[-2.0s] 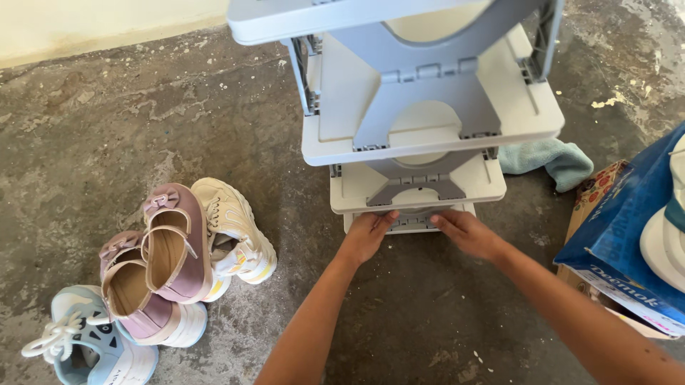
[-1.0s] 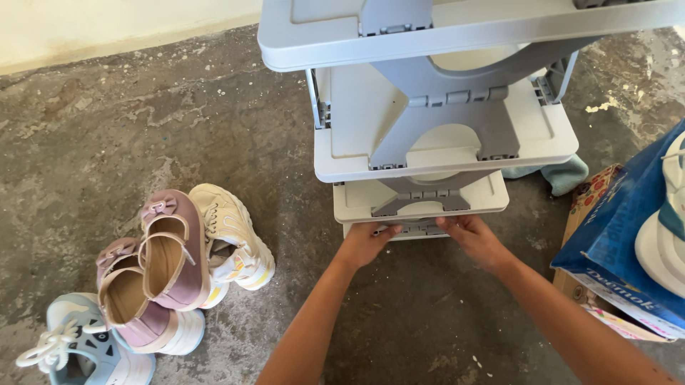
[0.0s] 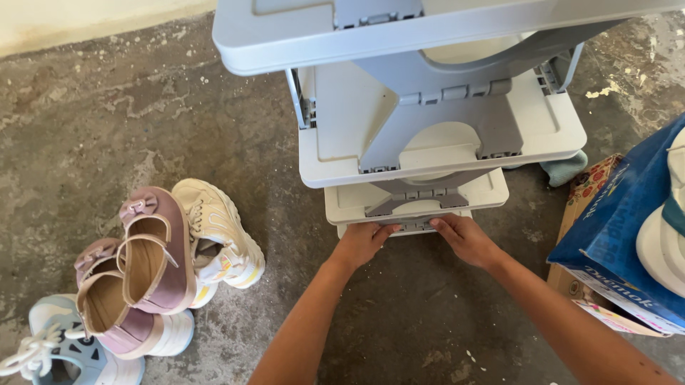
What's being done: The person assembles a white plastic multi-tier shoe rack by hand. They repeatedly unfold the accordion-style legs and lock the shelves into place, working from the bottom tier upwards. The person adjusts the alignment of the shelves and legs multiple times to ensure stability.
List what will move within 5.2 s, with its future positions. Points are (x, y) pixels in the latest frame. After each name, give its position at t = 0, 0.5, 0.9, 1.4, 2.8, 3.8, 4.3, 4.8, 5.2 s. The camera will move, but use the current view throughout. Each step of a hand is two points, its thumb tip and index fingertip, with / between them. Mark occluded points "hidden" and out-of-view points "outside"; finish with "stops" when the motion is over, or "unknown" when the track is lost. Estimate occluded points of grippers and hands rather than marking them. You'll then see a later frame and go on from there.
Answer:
white and gray folding shoe rack: (449, 109) (433, 102) (448, 109) (448, 107) (438, 111) (462, 130) (457, 124) (452, 125) (444, 123)
left hand: (397, 227)/(390, 222) (397, 235)/(391, 222) (396, 237)/(392, 228) (401, 230)/(399, 221) (399, 235)/(392, 224) (403, 235)/(399, 223) (406, 238)/(399, 227) (402, 237)/(396, 224) (400, 236)/(394, 227)
right hand: (434, 224)/(431, 225) (437, 225)/(434, 219) (441, 221)/(432, 222) (435, 230)/(433, 230) (439, 219)/(430, 215) (431, 245)/(435, 242) (438, 242)/(436, 237) stops

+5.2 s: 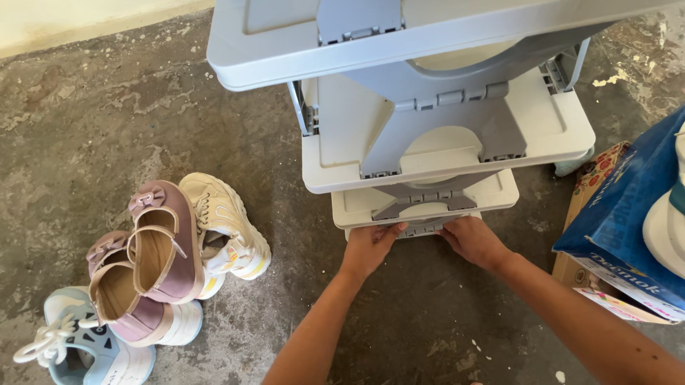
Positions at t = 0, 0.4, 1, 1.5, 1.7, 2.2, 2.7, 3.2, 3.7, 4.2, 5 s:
white and gray folding shoe rack: (446, 112) (445, 111) (448, 110) (448, 107) (447, 109) (447, 110) (448, 110) (444, 107) (406, 100) (392, 97) (416, 95)
left hand: (402, 225)/(397, 218) (400, 228)/(398, 220) (400, 230)/(397, 221) (407, 242)/(398, 231) (409, 232)/(401, 213) (394, 236)/(394, 224) (367, 236)/(370, 213) (328, 157)/(339, 155) (335, 186)/(341, 185) (349, 190)/(352, 193) (341, 175)/(344, 170)
right hand: (440, 232)/(439, 225) (441, 233)/(442, 229) (443, 232)/(442, 230) (441, 233)/(436, 226) (444, 229)/(440, 216) (443, 230)/(438, 226) (447, 233)/(447, 213) (493, 186)/(474, 181) (498, 131)/(480, 126) (433, 233)/(419, 235) (484, 176)/(475, 177)

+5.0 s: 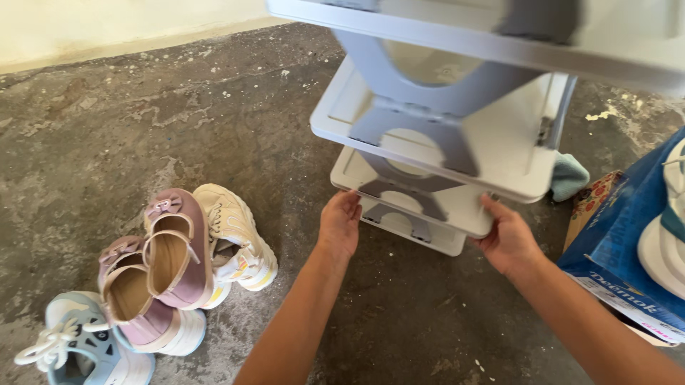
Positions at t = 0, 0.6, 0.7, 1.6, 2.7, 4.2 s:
white and gray folding shoe rack: (423, 120) (484, 121) (491, 124) (501, 125) (492, 135) (485, 126)
left hand: (350, 190)/(352, 187) (378, 184)/(384, 184) (380, 189)/(385, 189) (385, 196)/(386, 191) (390, 194)/(393, 190) (406, 240)/(409, 220)
right hand: (486, 196)/(477, 197) (525, 177)/(512, 179) (525, 176)/(511, 176) (453, 235)/(445, 219) (446, 234)/(441, 227) (459, 221)/(460, 217)

